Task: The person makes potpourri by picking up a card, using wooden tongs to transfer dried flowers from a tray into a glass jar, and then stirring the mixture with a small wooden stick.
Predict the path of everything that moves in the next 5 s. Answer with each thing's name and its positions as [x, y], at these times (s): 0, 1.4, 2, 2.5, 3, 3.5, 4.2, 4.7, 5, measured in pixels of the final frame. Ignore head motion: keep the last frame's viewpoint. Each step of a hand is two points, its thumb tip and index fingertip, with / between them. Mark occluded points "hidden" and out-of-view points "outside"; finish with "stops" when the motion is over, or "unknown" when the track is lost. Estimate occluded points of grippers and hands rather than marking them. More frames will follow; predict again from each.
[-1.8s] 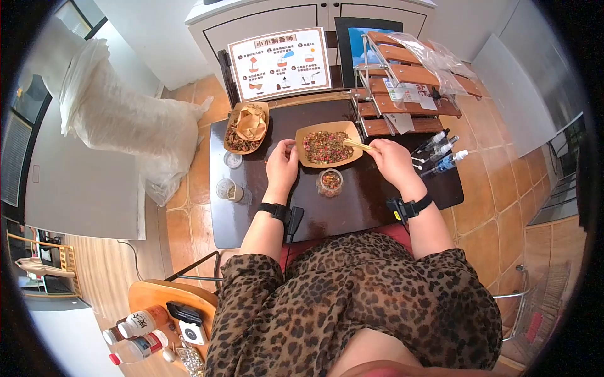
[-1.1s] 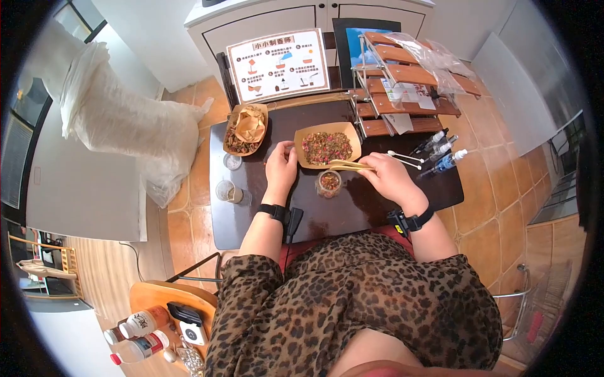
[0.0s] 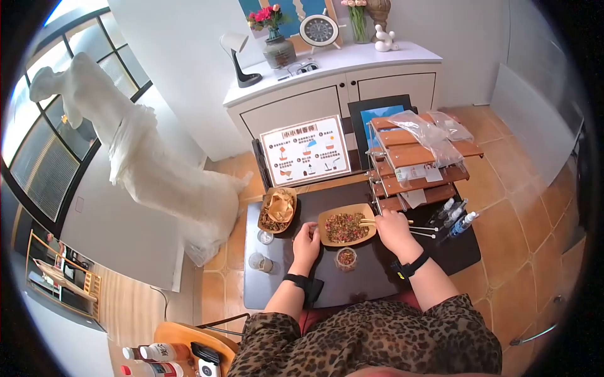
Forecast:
wooden tongs: [374, 222] [364, 242] [359, 253] [371, 224] [364, 222] [363, 219] [358, 251] [357, 250] [373, 226]
right hand: [379, 225]/[380, 224] [366, 246]/[370, 243] [362, 257]/[365, 252] [375, 228]/[377, 224] [364, 226]/[368, 222] [364, 222]/[369, 219] [360, 255]/[364, 250] [359, 255]/[362, 249] [374, 231]/[378, 227]

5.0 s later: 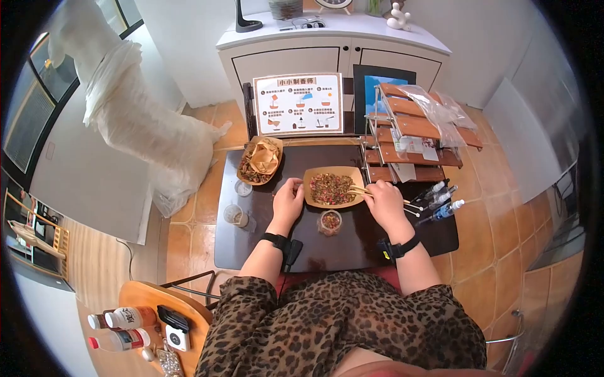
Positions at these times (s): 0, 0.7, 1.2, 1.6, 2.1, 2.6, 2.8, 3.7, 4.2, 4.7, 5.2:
wooden tongs: [363, 191] [355, 187] [357, 186] [346, 218] [346, 215] [362, 191] [357, 191] [351, 208] [344, 219] [357, 199] [359, 188]
right hand: [363, 197]/[369, 193] [356, 190]/[361, 189] [359, 191]/[365, 190] [349, 222]/[352, 219] [349, 220]/[353, 214] [363, 195]/[368, 193] [358, 194]/[362, 192] [352, 213]/[357, 211] [347, 225]/[350, 220] [358, 206]/[361, 200] [361, 192]/[365, 188]

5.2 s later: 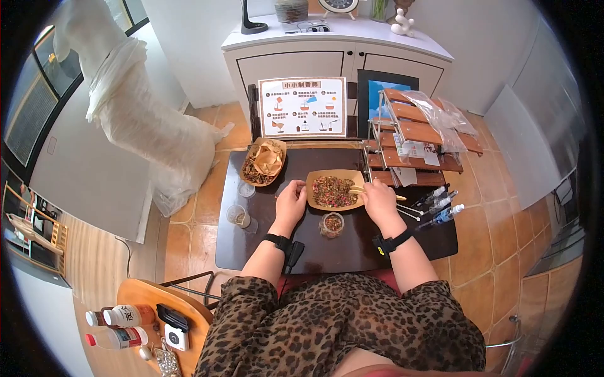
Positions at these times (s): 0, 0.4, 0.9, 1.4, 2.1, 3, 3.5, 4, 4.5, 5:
wooden tongs: [361, 191] [356, 189] [358, 187] [353, 202] [346, 219] [351, 187] [352, 185] [354, 188] [347, 219] [349, 209]
right hand: [363, 195]/[367, 192] [356, 193]/[361, 190] [360, 190]/[365, 190] [354, 206]/[358, 203] [348, 224]/[349, 216] [351, 190]/[357, 189] [353, 188]/[357, 186] [354, 192]/[359, 188] [346, 224]/[349, 217] [350, 216]/[352, 210]

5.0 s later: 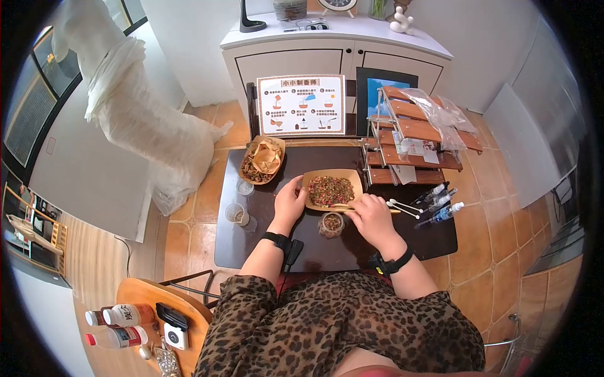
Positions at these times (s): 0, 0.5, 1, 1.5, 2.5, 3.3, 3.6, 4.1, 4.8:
wooden tongs: [348, 207] [354, 190] [353, 186] [353, 200] [352, 187] [349, 183] [355, 190] [345, 216] [357, 192]
right hand: [349, 214]/[351, 208] [355, 194]/[358, 191] [355, 189]/[359, 188] [355, 205]/[358, 202] [352, 191]/[357, 187] [349, 186]/[353, 185] [354, 194]/[358, 191] [346, 222]/[349, 217] [357, 196]/[361, 192]

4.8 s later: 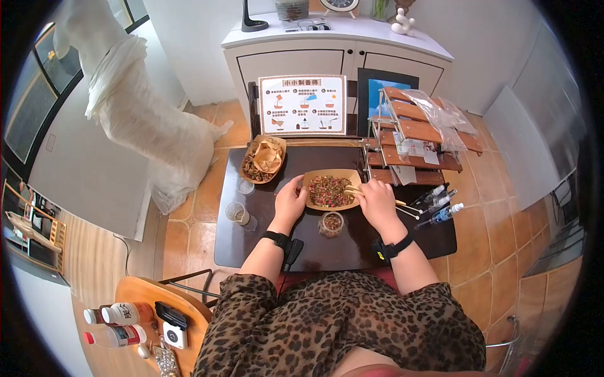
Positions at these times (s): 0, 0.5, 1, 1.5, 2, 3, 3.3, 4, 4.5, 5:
wooden tongs: [358, 192] [348, 184] [352, 182] [347, 211] [347, 216] [353, 190] [351, 189] [356, 194] [347, 218] [356, 202]
right hand: [358, 196]/[361, 192] [348, 187]/[352, 186] [352, 185]/[356, 183] [348, 215]/[351, 212] [347, 221]/[349, 215] [353, 194]/[358, 192] [350, 192]/[355, 189] [354, 197]/[360, 194] [347, 224]/[351, 218] [355, 208]/[358, 201]

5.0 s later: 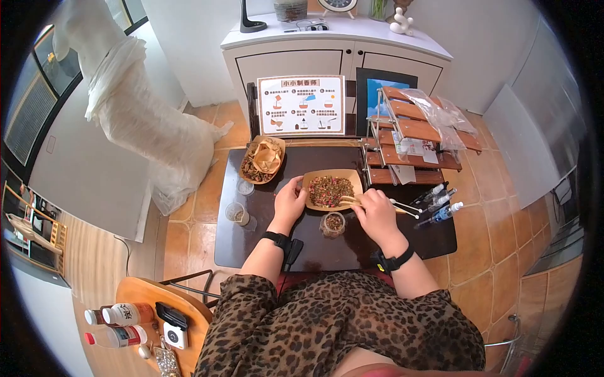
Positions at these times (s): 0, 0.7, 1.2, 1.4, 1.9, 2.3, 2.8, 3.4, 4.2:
wooden tongs: [355, 202] [351, 191] [355, 186] [356, 190] [347, 218] [355, 200] [348, 180] [342, 182] [357, 188]
right hand: [354, 208]/[357, 201] [351, 194]/[355, 191] [355, 190]/[359, 187] [356, 193]/[360, 190] [347, 222]/[350, 217] [354, 207]/[358, 200] [348, 182]/[352, 182] [340, 182]/[345, 184] [358, 192]/[360, 189]

